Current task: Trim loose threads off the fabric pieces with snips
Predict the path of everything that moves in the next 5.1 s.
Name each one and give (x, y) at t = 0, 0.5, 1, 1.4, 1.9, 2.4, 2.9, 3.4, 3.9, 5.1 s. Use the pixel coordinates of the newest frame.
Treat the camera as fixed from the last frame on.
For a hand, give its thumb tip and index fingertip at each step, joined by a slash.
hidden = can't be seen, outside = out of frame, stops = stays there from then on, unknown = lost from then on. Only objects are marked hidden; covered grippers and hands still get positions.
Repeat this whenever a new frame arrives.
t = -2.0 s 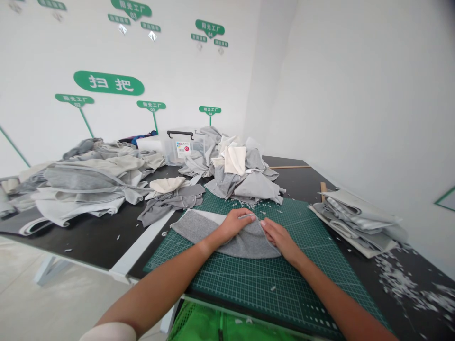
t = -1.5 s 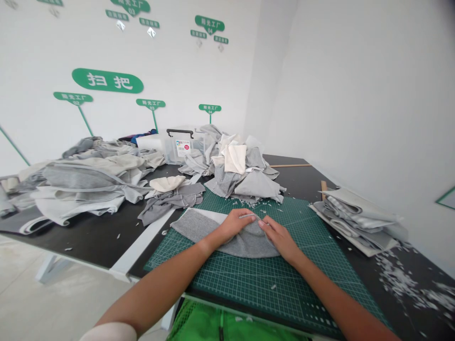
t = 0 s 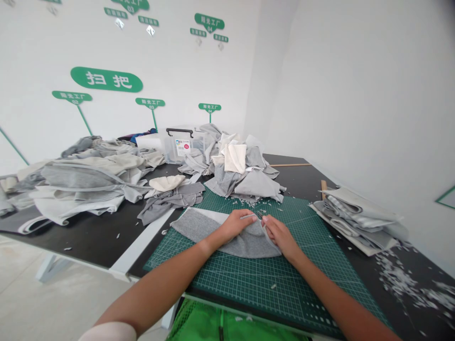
blue-handled thread snips: (264, 223) (271, 231) (278, 225) (275, 222) (275, 221) (274, 222) (275, 221) hidden hidden hidden
gray fabric piece with pale lining: (227, 237) (234, 240) (236, 238) (236, 240) (237, 242) stops
left hand: (257, 218)/(258, 221) (255, 223)/(254, 244) (235, 216)/(235, 213) (251, 223)/(252, 214) (258, 224)/(259, 222) (258, 220)/(259, 221) (257, 217)/(258, 218) (258, 218)/(260, 220) stops
right hand: (266, 218)/(265, 229) (264, 233)/(269, 247) (273, 227)/(276, 226) (267, 225)/(267, 226) (265, 223)/(264, 223) (265, 222)/(265, 222) (266, 219)/(266, 223) (268, 218)/(271, 230) (266, 221)/(268, 231) (263, 222)/(263, 227)

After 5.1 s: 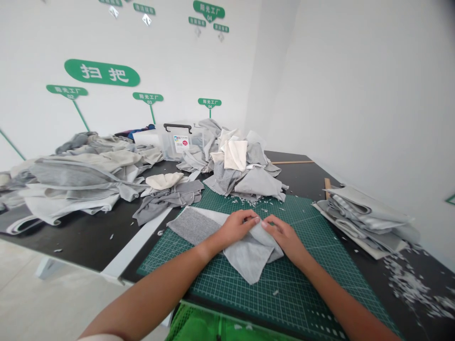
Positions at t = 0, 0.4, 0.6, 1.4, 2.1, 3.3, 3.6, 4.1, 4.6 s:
blue-handled thread snips: hidden (284, 219) (290, 215) (323, 207) (306, 205) hidden hidden hidden hidden
gray fabric piece with pale lining: (240, 246) (240, 241) (242, 234) (265, 225) (264, 226) (276, 227) stops
left hand: (259, 220)/(261, 223) (251, 227)/(249, 222) (246, 221)/(244, 216) (229, 209)/(228, 207) (229, 199)/(230, 203) (239, 204)/(239, 208) (240, 204)/(240, 209) stops
right hand: (265, 224)/(264, 228) (276, 216)/(276, 219) (282, 212)/(282, 215) (317, 208)/(318, 212) (299, 206)/(300, 207) (245, 207)/(246, 214) stops

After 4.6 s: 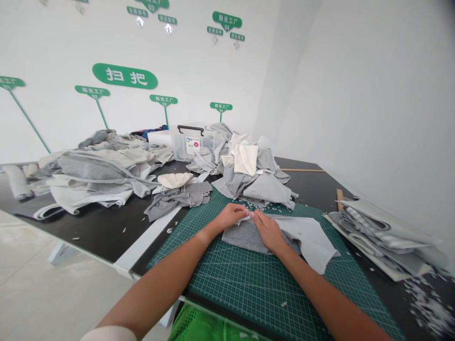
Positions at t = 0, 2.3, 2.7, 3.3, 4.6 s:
blue-handled thread snips: hidden hidden hidden (282, 212) (297, 211)
gray fabric piece with pale lining: (284, 235) (99, 168) stops
darker gray fabric piece: (178, 199) (178, 199) (177, 198) (195, 149) (267, 220)
left hand: (250, 213)/(249, 218) (170, 186)/(170, 180) (202, 197)/(200, 192) (188, 149)/(189, 143) (252, 192)/(248, 203)

